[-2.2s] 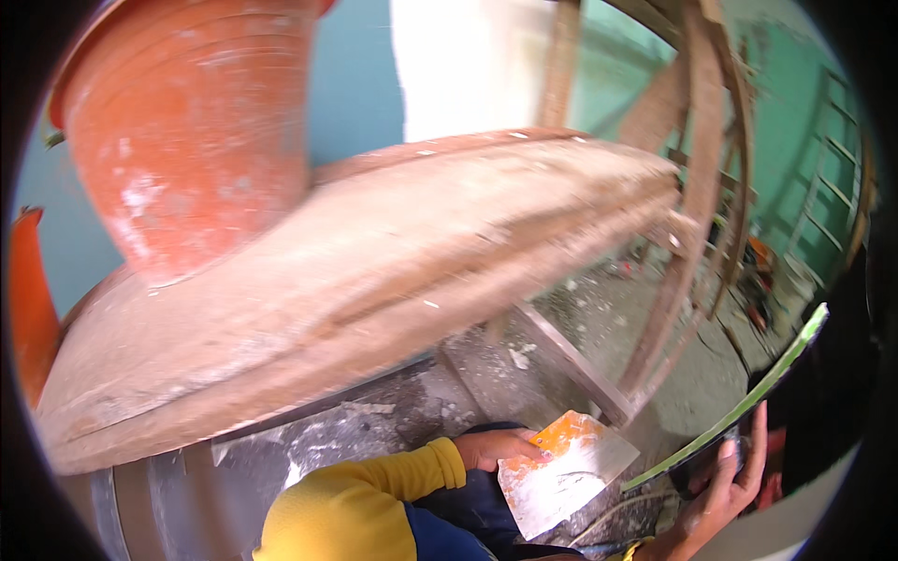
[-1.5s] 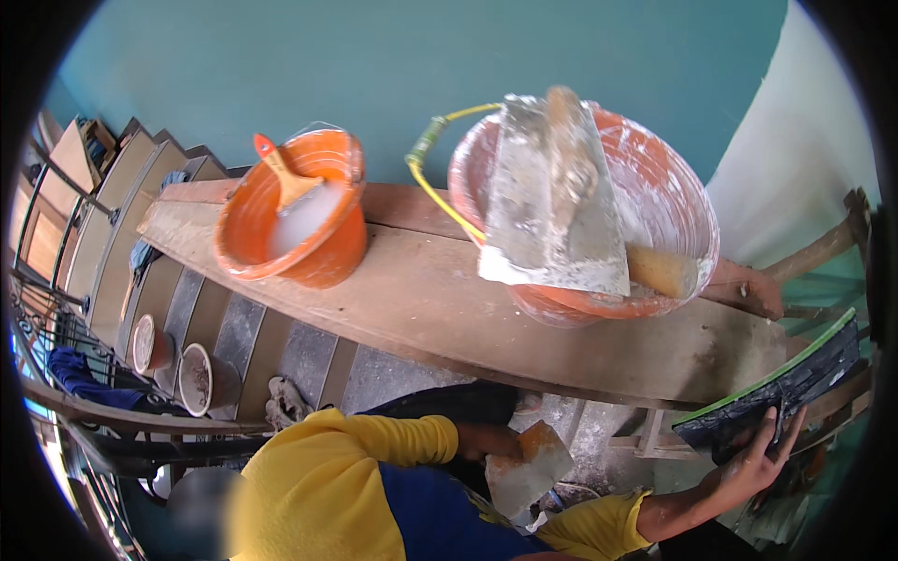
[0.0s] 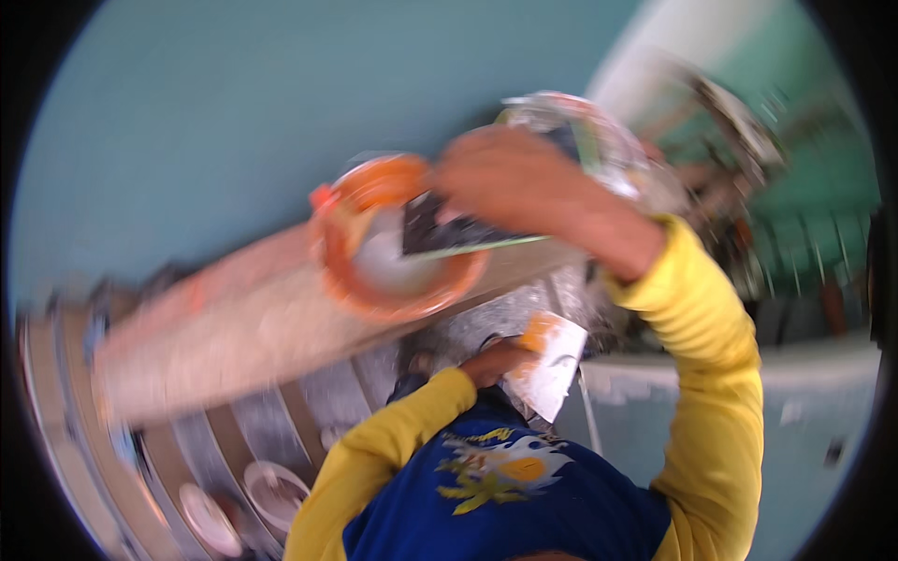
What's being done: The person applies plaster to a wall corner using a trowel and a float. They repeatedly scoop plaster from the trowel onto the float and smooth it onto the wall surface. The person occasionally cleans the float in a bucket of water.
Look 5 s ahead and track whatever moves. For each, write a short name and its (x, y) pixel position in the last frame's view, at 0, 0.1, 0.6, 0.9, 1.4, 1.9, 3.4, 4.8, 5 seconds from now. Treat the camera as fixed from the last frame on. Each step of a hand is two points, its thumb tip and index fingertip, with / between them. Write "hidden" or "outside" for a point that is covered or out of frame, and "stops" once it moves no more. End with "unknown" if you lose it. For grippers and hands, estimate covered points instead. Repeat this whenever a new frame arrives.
orange plastic scraper coated in white plaster: (547, 363) (529, 357) (518, 333) (559, 302) (594, 285) (600, 283) (587, 299) stops
black plastering float with green edge: (491, 196) (497, 196) (656, 343) (601, 421) (598, 436) (603, 392) (582, 363) stops
left hand: (533, 358)/(540, 355) (513, 352)/(521, 347) (517, 318)/(520, 320) (555, 292)/(552, 292) (593, 276)/(586, 278) (595, 276)/(592, 274) (578, 292)/(583, 292) stops
right hand: (447, 218)/(435, 191) (436, 216)/(434, 188) (648, 366)/(657, 346) (605, 422)/(600, 426) (603, 440)/(591, 455) (601, 398)/(595, 409) (571, 356)/(568, 363) (573, 353)/(570, 360) (579, 354)/(576, 360)

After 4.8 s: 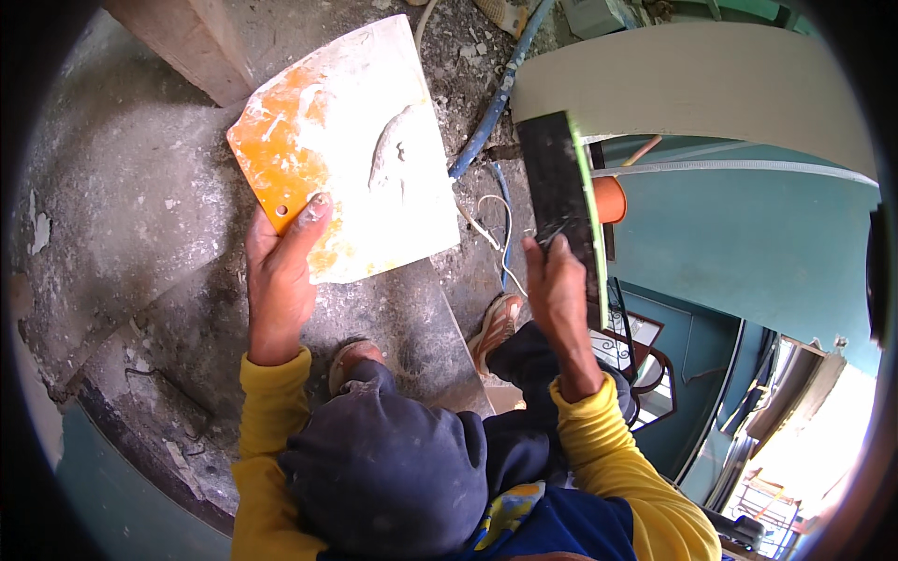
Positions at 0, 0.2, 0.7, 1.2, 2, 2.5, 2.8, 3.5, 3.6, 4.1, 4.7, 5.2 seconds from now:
orange plastic scraper coated in white plaster: (351, 154) (350, 158) (389, 175) (388, 181) (364, 174) (366, 173) (365, 174) (371, 176) (372, 175) (368, 175) (354, 177) (368, 177)
black plastering float with green edge: (565, 217) (582, 204) (549, 242) (587, 246) (588, 226) (602, 217) (568, 221) (637, 207) (673, 203) (619, 208) (608, 190) (651, 187)
left hand: (314, 208)/(310, 170) (315, 210)/(312, 172) (357, 213)/(360, 186) (356, 219)/(358, 192) (336, 211)/(338, 183) (337, 210)/(338, 182) (335, 212)/(337, 184) (335, 218)/(335, 182) (337, 218)/(336, 183) (330, 220)/(324, 181) (314, 218)/(307, 177) (329, 218)/(319, 175)
right hand: (533, 238)/(549, 254) (549, 225)/(563, 242) (546, 304)/(568, 317) (551, 285)/(571, 299) (546, 250)/(560, 267) (550, 242)/(564, 259) (530, 243)/(545, 255) (582, 228)/(590, 243) (607, 228)/(608, 243) (583, 235)/(596, 252) (562, 217)/(574, 237) (598, 211)/(613, 234)

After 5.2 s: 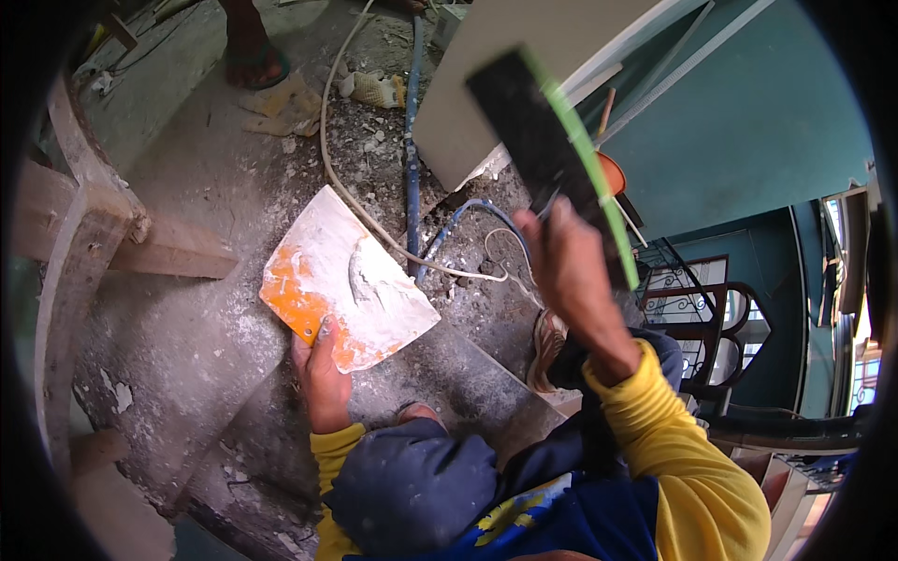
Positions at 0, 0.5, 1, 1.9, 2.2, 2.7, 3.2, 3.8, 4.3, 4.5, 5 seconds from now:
orange plastic scraper coated in white plaster: (347, 282) (379, 271) (388, 276) (365, 276) (365, 277) (359, 279) (356, 280) (349, 282) (358, 279) (358, 279) (340, 280)
black plastering float with green edge: (557, 168) (543, 253) (560, 246) (556, 223) (638, 181) (617, 141) (573, 179) (550, 197) (515, 263) (497, 274) (557, 246)
left hand: (329, 324)/(313, 295) (363, 314)/(353, 283) (367, 318)/(361, 288) (350, 317)/(342, 289) (349, 318)/(342, 291) (345, 319)/(339, 292) (340, 320)/(333, 292) (334, 322)/(324, 294) (345, 319)/(340, 296) (345, 319)/(340, 295) (328, 322)/(320, 295)
right hand: (518, 220)/(549, 230) (551, 317)/(582, 319) (545, 310)/(574, 311) (529, 268)/(555, 273) (594, 240)/(606, 252) (589, 194)/(605, 210) (543, 230)/(571, 241) (524, 239)/(549, 249) (532, 330)/(567, 331) (514, 342)/(552, 337) (536, 289)/(557, 292)

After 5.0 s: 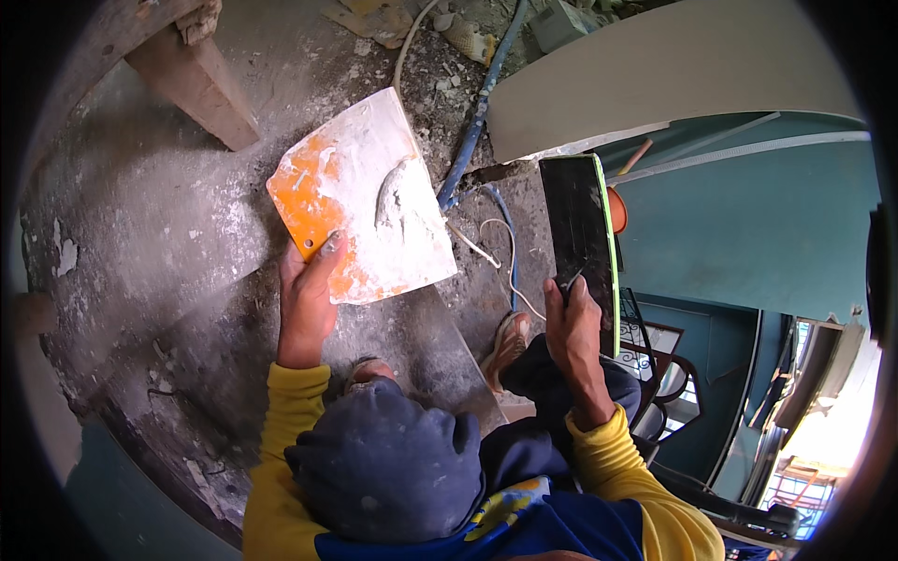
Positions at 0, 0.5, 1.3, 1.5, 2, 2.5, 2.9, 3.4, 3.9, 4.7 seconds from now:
black plastering float with green edge: (582, 252) (572, 229) (616, 193) (544, 225) (561, 211) (626, 188) (519, 259) (570, 248) (576, 238) (622, 207)
right hand: (549, 284)/(565, 295) (539, 252)/(553, 265) (558, 225)/(566, 239) (508, 248)/(522, 256) (522, 236)/(535, 248) (571, 220)/(576, 237) (520, 318)/(540, 327) (536, 292)/(559, 301) (545, 263)/(562, 277) (565, 241)/(575, 255)

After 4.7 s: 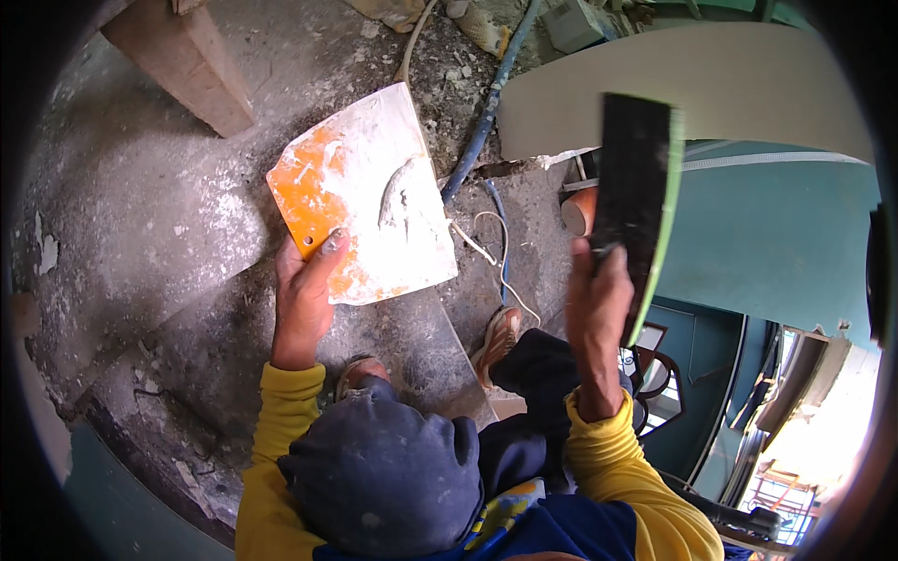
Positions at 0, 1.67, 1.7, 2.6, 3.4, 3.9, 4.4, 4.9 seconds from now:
black plastering float with green edge: (633, 217) (724, 229) (711, 232) (682, 236) (657, 229) (713, 233) (597, 205) (604, 193)
left hand: (336, 239)/(336, 209) (325, 241)/(315, 201) (328, 240)/(318, 200) (337, 242)/(333, 207) (337, 246)/(335, 210) (338, 242)/(338, 211) (322, 241)/(311, 201) (323, 241)/(313, 199)
right hand: (574, 247)/(582, 261) (663, 258)/(667, 268) (649, 259)/(657, 271) (620, 252)/(627, 266) (612, 252)/(615, 268) (645, 251)/(639, 265) (551, 230)/(567, 252) (558, 225)/(570, 248)

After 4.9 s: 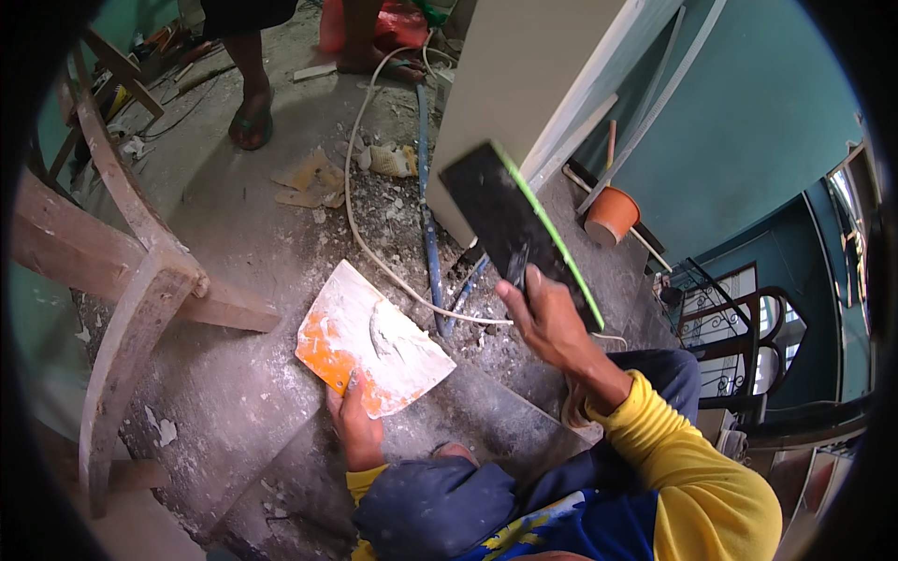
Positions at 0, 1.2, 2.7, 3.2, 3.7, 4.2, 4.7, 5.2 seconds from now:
orange plastic scraper coated in white plaster: (369, 342) (369, 345) (345, 384) (342, 417) (367, 469) (376, 484) (369, 466) (398, 461)
black plastering float with green edge: (523, 236) (515, 249) (545, 280) (528, 211) (512, 137) (517, 99) (550, 119) (553, 134)
left hand: (358, 376)/(344, 350) (357, 379)/(341, 355) (322, 413)/(335, 385) (336, 461)/(329, 430) (386, 518)/(357, 488) (407, 535)/(368, 508) (393, 523)/(358, 491) (414, 524)/(378, 493)
right hand: (498, 287)/(527, 294) (495, 302)/(525, 310) (568, 299)/(583, 283) (561, 234)/(574, 213) (545, 169)/(559, 154) (553, 140)/(562, 125) (572, 146)/(578, 133) (564, 153)/(574, 142)

